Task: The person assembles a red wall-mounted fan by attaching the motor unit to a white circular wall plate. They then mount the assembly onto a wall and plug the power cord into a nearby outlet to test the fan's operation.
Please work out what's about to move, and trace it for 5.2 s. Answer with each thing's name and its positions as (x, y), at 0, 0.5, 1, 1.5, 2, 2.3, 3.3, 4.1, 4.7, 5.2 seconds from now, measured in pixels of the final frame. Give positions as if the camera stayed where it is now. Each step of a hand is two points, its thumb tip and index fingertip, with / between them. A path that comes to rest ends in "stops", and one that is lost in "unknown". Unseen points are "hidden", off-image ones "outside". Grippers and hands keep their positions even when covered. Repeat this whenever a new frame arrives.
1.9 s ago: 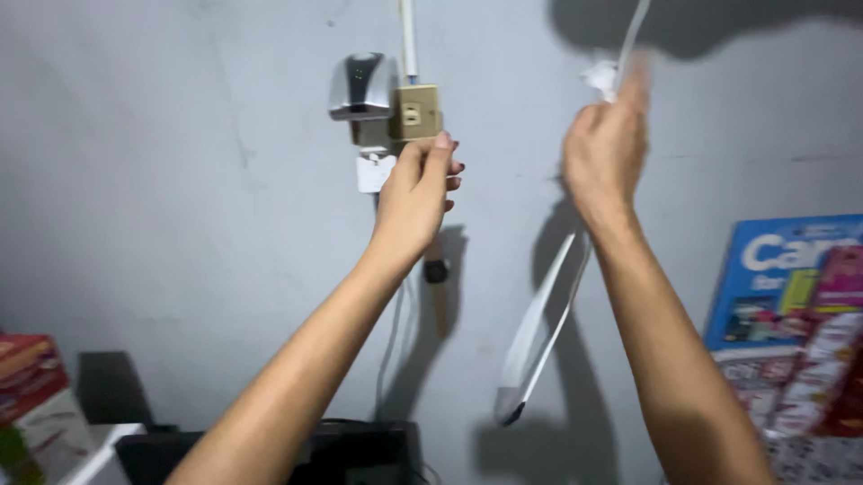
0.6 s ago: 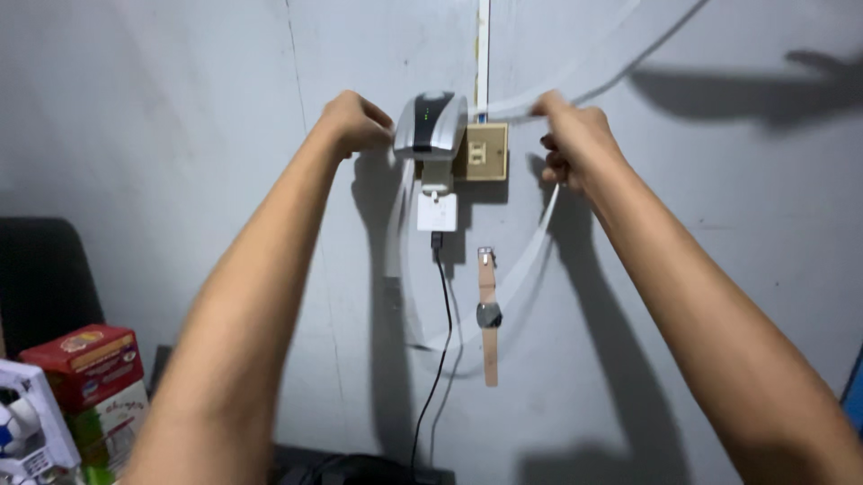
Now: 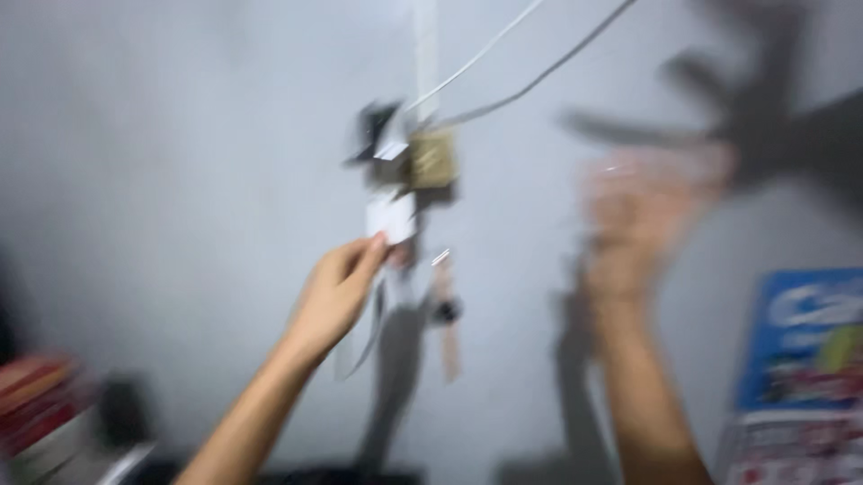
white power cord with plug: (384, 249) (494, 223) (694, 79) (680, 15) (664, 15) (664, 9) (672, 21) (656, 18) outside outside
left hand: (394, 227)/(410, 252) (482, 195)/(473, 236) (658, 50)/(669, 32) outside outside outside outside outside outside outside
right hand: (586, 179)/(622, 161) outside outside outside outside outside outside outside outside outside

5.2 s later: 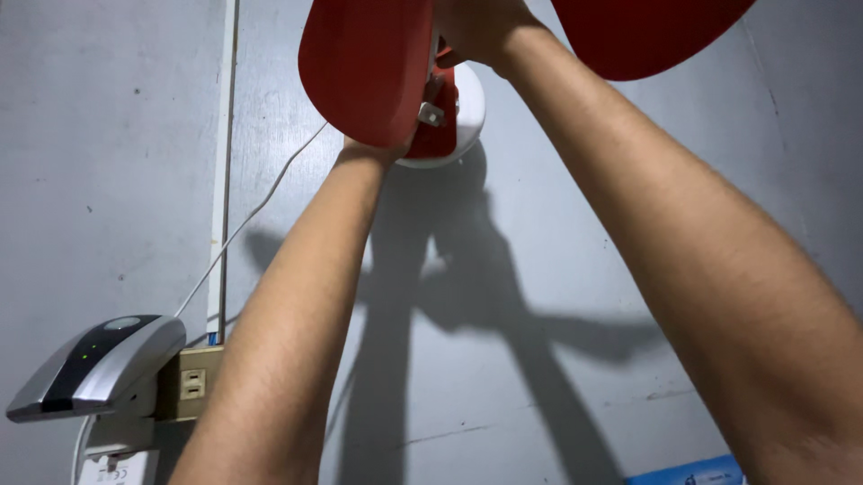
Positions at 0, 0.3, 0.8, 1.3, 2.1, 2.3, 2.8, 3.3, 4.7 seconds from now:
red and white fan: (391, 54) (423, 57) (428, 71) (436, 76) (476, 98) (473, 99) (449, 87) (415, 74) (421, 82)
white power cord with plug: (430, 115) (451, 129) (461, 128) (465, 142) (317, 231) (313, 235) (296, 219) (285, 199) (462, 120)
left hand: (432, 104)/(429, 92) (436, 105)/(432, 91) (438, 115)/(433, 100) (445, 118)/(438, 100) (457, 131)/(448, 109) (466, 129)/(456, 105) (467, 125)/(456, 97) (446, 123)/(436, 94) (444, 124)/(435, 86)
right hand: outside/(410, 17) (451, 10)/(441, 32) (453, 22)/(445, 45) (467, 41)/(460, 56) (487, 75)/(483, 83) (485, 77)/(481, 83) (477, 69)/(476, 72) (497, 121)/(502, 109) (495, 130)/(491, 167)

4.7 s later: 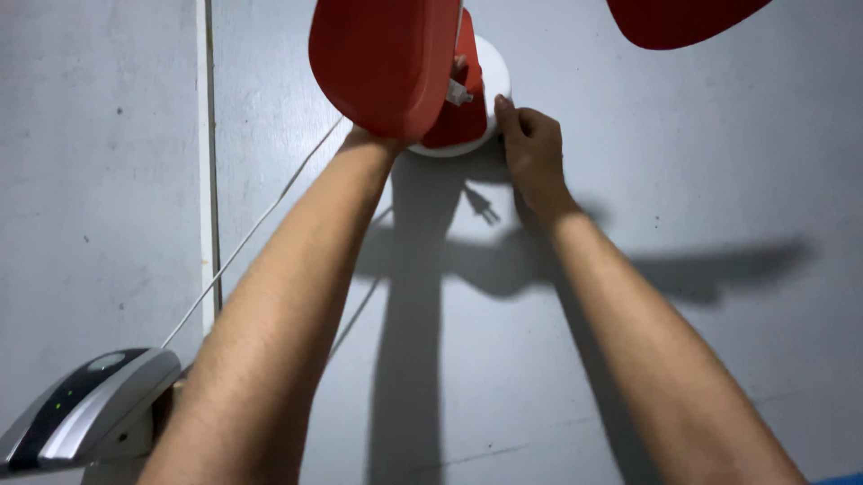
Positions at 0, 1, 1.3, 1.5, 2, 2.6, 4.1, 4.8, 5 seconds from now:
red and white fan: (405, 54) (404, 55) (394, 59) (358, 50) (362, 57) (329, 50) (410, 56) (439, 70) (496, 74)
white power cord with plug: (458, 93) (450, 99) (439, 103) (409, 88) (414, 98) (394, 91) (456, 109) (295, 228) (308, 236)
left hand: (438, 100)/(422, 57) (446, 100)/(429, 51) (443, 98)/(427, 46) (438, 96)/(423, 43) (429, 94)/(414, 39) (421, 95)/(405, 35) (440, 92)/(428, 20) (445, 104)/(435, 28) (457, 104)/(447, 25)
right hand: (498, 99)/(499, 144) (487, 103)/(494, 142) (503, 104)/(500, 129) (482, 112)/(498, 102) (484, 100)/(485, 102) (476, 95)/(485, 92) (494, 108)/(505, 152) (502, 117)/(515, 139) (512, 137)/(533, 132)

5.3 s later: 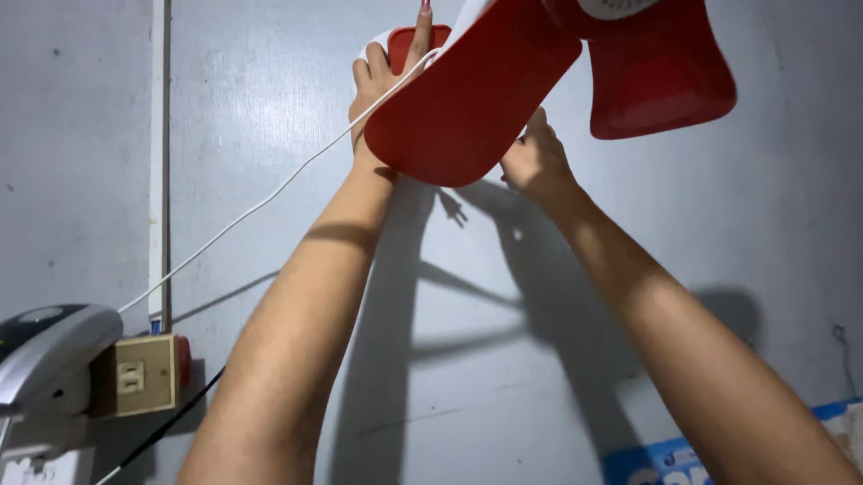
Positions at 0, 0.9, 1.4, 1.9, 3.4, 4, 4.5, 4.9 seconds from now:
red and white fan: (526, 54) (542, 34) (548, 4) (536, 26) (519, 31) stops
white power cord with plug: (276, 194) (285, 212) (290, 222) (301, 236) (413, 429) outside (29, 436) (47, 421)
left hand: (437, 94)/(430, 14) (433, 114)/(373, 32) (428, 114)/(393, 69) (425, 123)/(404, 90) (386, 391)/(388, 347) outside outside outside
right hand: (490, 127)/(521, 113) (489, 107)/(508, 99) (477, 90)/(489, 88) (492, 86)/(496, 90) (421, 450)/(411, 436) outside (75, 425)/(78, 404) (99, 409)/(95, 394)

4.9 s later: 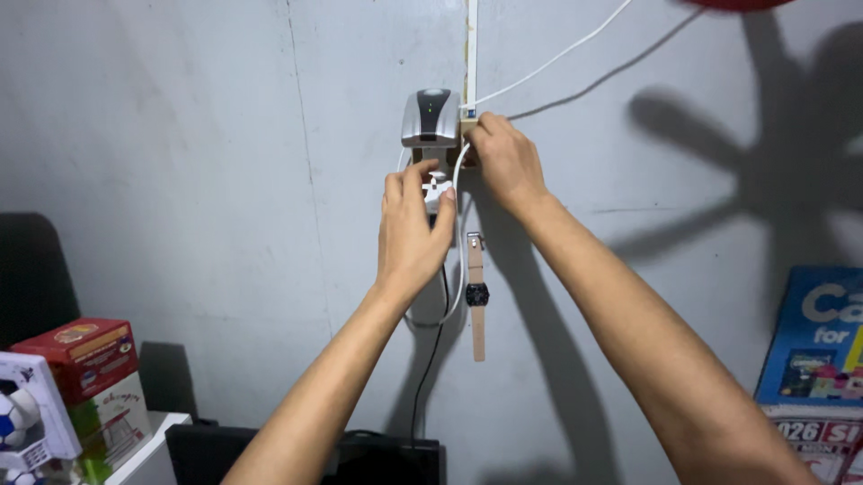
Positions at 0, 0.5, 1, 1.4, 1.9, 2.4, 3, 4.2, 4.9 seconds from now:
red and white fan: (742, 4) (742, 4) (742, 4) (742, 4) (742, 4) (742, 4) (742, 4) outside outside
white power cord with plug: (467, 145) (469, 144) (469, 144) (469, 144) (469, 144) (470, 143) (604, 200) (568, 38) (730, 28)
left hand: (447, 194)/(431, 163) (445, 193)/(428, 162) (490, 213)/(476, 187) (516, 224)/(503, 195) (459, 208)/(422, 184) (465, 146)/(459, 163) (627, 110)/(620, 141) (679, 109)/(677, 45) outside
right hand: (474, 148)/(471, 139) (497, 181)/(490, 139) (535, 228)/(552, 175) (565, 254)/(584, 204) (539, 249)/(552, 209) (540, 210)/(554, 181) (715, 189)/(732, 163) outside outside

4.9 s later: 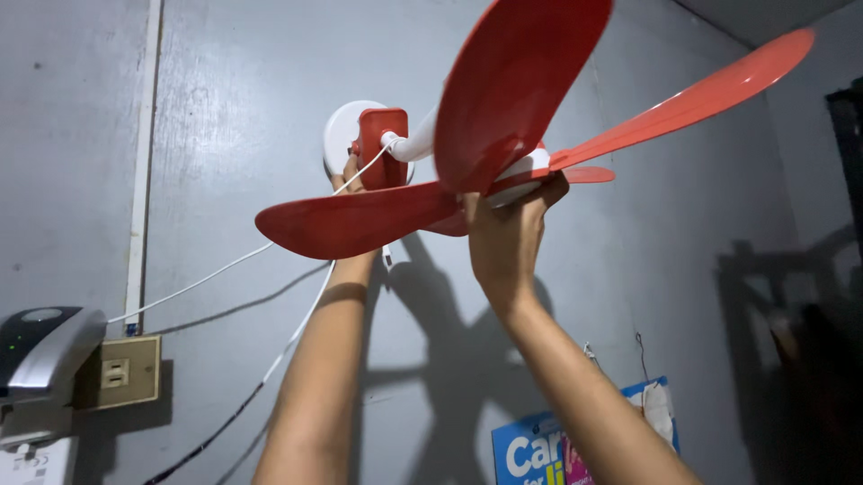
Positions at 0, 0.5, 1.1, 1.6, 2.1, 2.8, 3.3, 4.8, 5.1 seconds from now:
red and white fan: (499, 155) (488, 149) (504, 116) (503, 147) (500, 165) (484, 121) (515, 130) (494, 210) (494, 210)
white power cord with plug: (386, 256) (303, 295) (308, 276) (303, 298) (218, 277) (314, 268) (377, 239) (370, 353) (228, 420)
left hand: (400, 189)/(354, 150) (391, 185)/(356, 169) (386, 184)/(355, 169) (391, 196)/(363, 181) (386, 193)/(362, 178) (378, 183)/(362, 169) (385, 189)/(363, 171) (351, 311)/(340, 295) (224, 398)/(210, 375)
right hand: (467, 178)/(513, 163) (458, 144)/(516, 155) (509, 67)/(548, 110) (492, 125)/(542, 113) (484, 149)/(553, 136) (513, 107)/(557, 122) (558, 75)/(560, 108) (392, 408)/(400, 382) (231, 429)/(238, 417)

